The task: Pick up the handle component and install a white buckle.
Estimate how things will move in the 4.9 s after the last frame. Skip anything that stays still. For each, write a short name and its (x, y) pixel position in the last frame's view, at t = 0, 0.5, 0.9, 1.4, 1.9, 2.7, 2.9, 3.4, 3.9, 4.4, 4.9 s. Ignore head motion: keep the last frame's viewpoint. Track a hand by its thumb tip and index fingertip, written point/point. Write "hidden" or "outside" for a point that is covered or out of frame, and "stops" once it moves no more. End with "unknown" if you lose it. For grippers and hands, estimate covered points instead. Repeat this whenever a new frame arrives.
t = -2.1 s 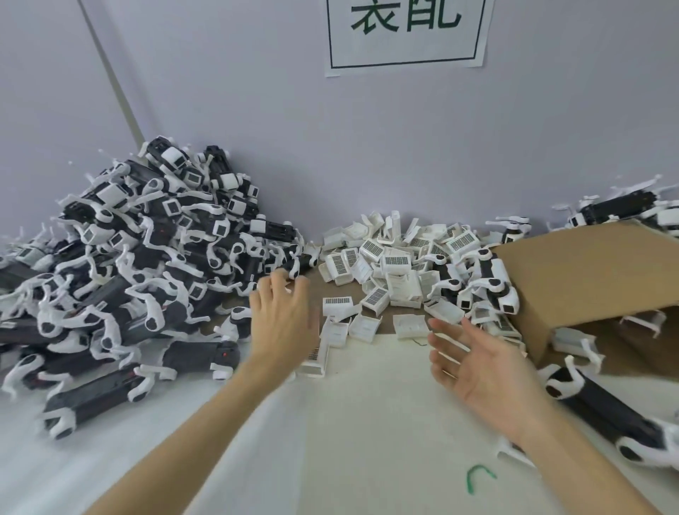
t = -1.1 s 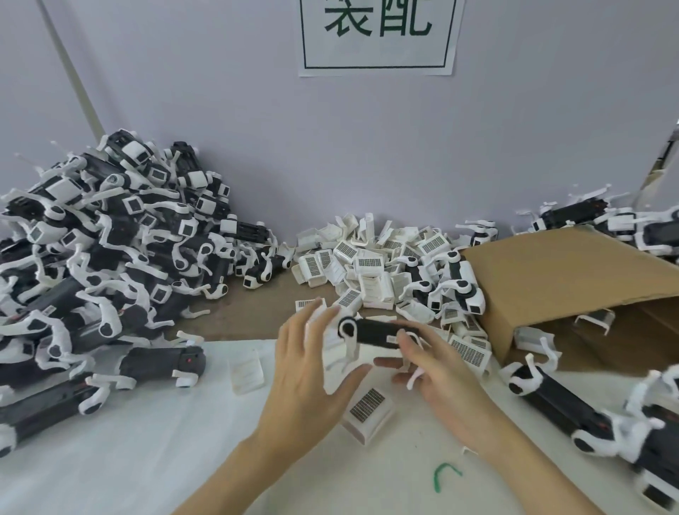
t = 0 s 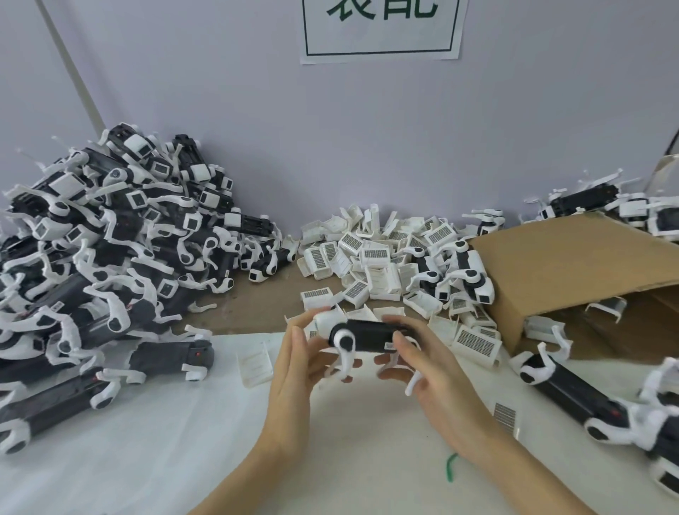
black and white legged handle component: (368, 336) (360, 348) (367, 360) (359, 355) (361, 341) (365, 356) (361, 357) (362, 353) (373, 344) (386, 361) (380, 352)
left hand: (303, 324)/(327, 309) (347, 345)/(334, 340) (392, 387)/(368, 333) (329, 339)/(340, 324) (323, 336)/(312, 314) (343, 343)/(337, 316) (338, 342)/(337, 321) (339, 336)/(330, 306) (365, 360)/(331, 309) (404, 396)/(367, 339) (368, 344)/(377, 340)
right hand: (395, 335)/(383, 321) (399, 341)/(379, 326) (386, 354)/(368, 327) (383, 341)/(377, 340) (397, 335)/(387, 322) (399, 339)/(399, 317) (388, 343)/(392, 311) (385, 343)/(380, 324) (406, 313)/(390, 329) (412, 326)/(403, 373) (405, 330)/(403, 375)

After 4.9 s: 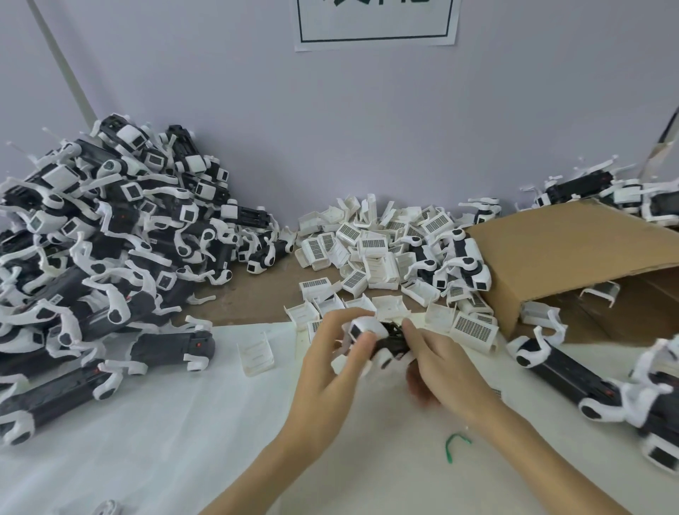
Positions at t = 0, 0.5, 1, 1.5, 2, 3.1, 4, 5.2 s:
black and white legged handle component: (380, 339) (365, 343) (338, 354) (338, 362) (342, 358) (365, 357) (363, 351) (363, 345)
white buckle cover with grille: (324, 324) (324, 324) (324, 324) (321, 327) (349, 308) (414, 304) (364, 312) (368, 344)
left hand: (368, 330)/(376, 327) (313, 308)/(344, 319) (307, 315)/(299, 342) (299, 322)/(309, 347) (308, 319)/(320, 315) (343, 323)/(297, 273) (357, 367)/(342, 333) (354, 354)/(338, 312)
right hand: (404, 317)/(402, 362) (398, 317)/(377, 332) (367, 366)/(361, 329) (333, 334)/(324, 315) (369, 299)/(356, 291) (437, 285)/(405, 296) (392, 319)/(373, 308) (371, 352)/(369, 333)

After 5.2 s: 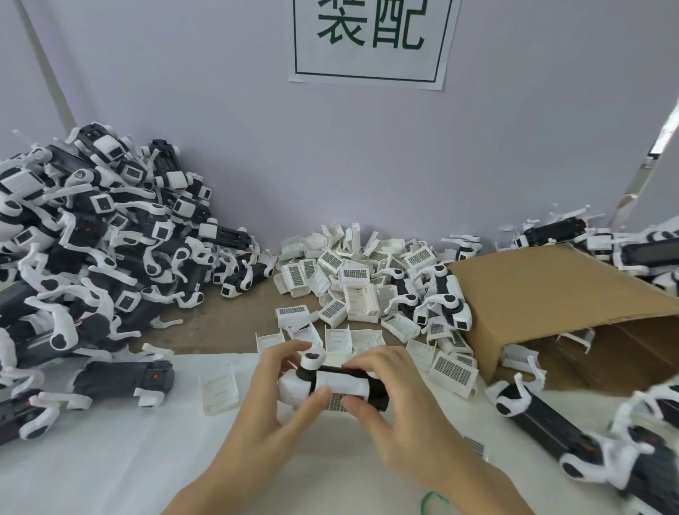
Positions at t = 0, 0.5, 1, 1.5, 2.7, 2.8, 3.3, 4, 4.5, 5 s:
black and white legged handle component: (337, 387) (336, 388) (323, 387) (326, 375) (327, 399) (309, 395) (342, 411) (347, 402) (310, 390) (311, 398)
white buckle cover with grille: (342, 391) (340, 395) (338, 397) (345, 380) (342, 382) (338, 379) (350, 388) (342, 369) (337, 357) (339, 358)
left hand: (327, 397)/(313, 347) (328, 393)/(321, 350) (322, 391)/(330, 363) (344, 409)/(334, 359) (329, 383)/(313, 346) (324, 378)/(313, 351) (341, 399)/(329, 355) (371, 399)/(357, 346) (274, 343)/(310, 338) (281, 340)/(298, 338)
right hand: (345, 395)/(345, 372) (343, 395)/(338, 367) (344, 390)/(333, 366) (365, 359)/(347, 348) (338, 387)/(340, 358) (343, 383)/(339, 353) (365, 355)/(345, 371) (365, 395)/(340, 350) (354, 365)/(336, 347) (363, 357)/(352, 362)

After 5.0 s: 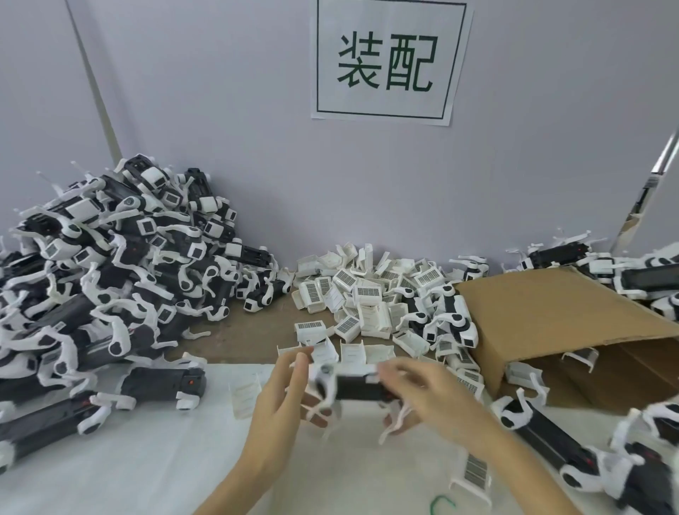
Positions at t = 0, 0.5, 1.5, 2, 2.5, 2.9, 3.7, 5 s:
black and white legged handle component: (359, 387) (567, 255) stops
black and white legged handle component: (162, 383) (158, 384) (361, 376) (379, 385) (372, 391) (369, 404) (396, 396) (355, 387)
left hand: (308, 351)/(320, 350) (229, 364)/(217, 359) (315, 326)/(340, 336) (358, 376)/(361, 376) (369, 416)/(363, 346) (352, 415)/(354, 337) (391, 451)/(349, 403) (330, 369)/(332, 353)
right hand: (379, 369)/(368, 373) (480, 325)/(440, 325) (382, 408)/(375, 373) (399, 375)/(386, 390) (414, 375)/(375, 394) (393, 395)/(393, 365) (383, 404)/(374, 378) (370, 416)/(377, 374)

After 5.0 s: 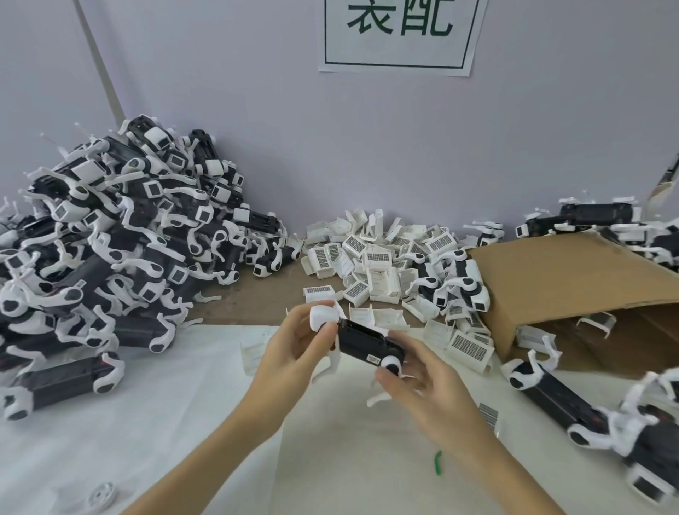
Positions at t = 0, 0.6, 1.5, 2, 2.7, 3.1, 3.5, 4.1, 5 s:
black and white legged handle component: (361, 342) (355, 357) (357, 356) (313, 371) (335, 358) (339, 362) (345, 369) (347, 366) (341, 357)
white buckle cover with grille: (421, 328) (421, 328) (421, 328) (421, 328) (394, 329) (361, 332) (349, 351) (344, 355) (344, 359)
left hand: (336, 326)/(338, 312) (338, 376)/(338, 329) (343, 326)/(337, 322) (272, 299)/(297, 335) (299, 321)/(314, 345) (303, 324)/(321, 347) (315, 326)/(328, 342) (313, 328)/(323, 350) (333, 333)/(332, 314)
right hand: (376, 372)/(384, 333) (377, 378)/(377, 332) (382, 369)/(392, 338) (324, 412)/(340, 349) (398, 329)/(395, 312) (376, 321)/(365, 310) (362, 335)/(355, 342) (337, 367)/(346, 349) (355, 351)/(348, 340)

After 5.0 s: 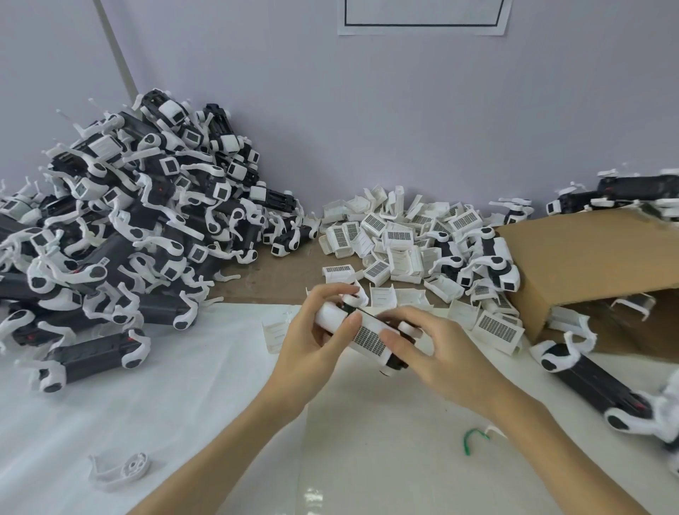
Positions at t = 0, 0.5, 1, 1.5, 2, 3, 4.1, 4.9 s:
black and white legged handle component: (367, 337) (373, 339) (388, 337) (375, 329) (375, 332) (376, 339) (562, 150) outside
white buckle cover with grille: (370, 339) (375, 343) (389, 330) (378, 323) (382, 324) (378, 342) hidden hidden
left hand: (359, 312)/(356, 293) (364, 330)/(363, 303) (377, 345)/(376, 304) (376, 339)/(371, 312) (385, 343)/(370, 300) (366, 334)/(368, 317) (303, 286)/(330, 311) (309, 253)/(305, 230)
right hand: (383, 330)/(374, 319) (385, 342)/(386, 333) (412, 306)/(396, 322) (387, 346)/(386, 309) (382, 353)/(377, 308) (377, 343)/(381, 317) (574, 165)/(534, 177) (404, 315)/(384, 328)

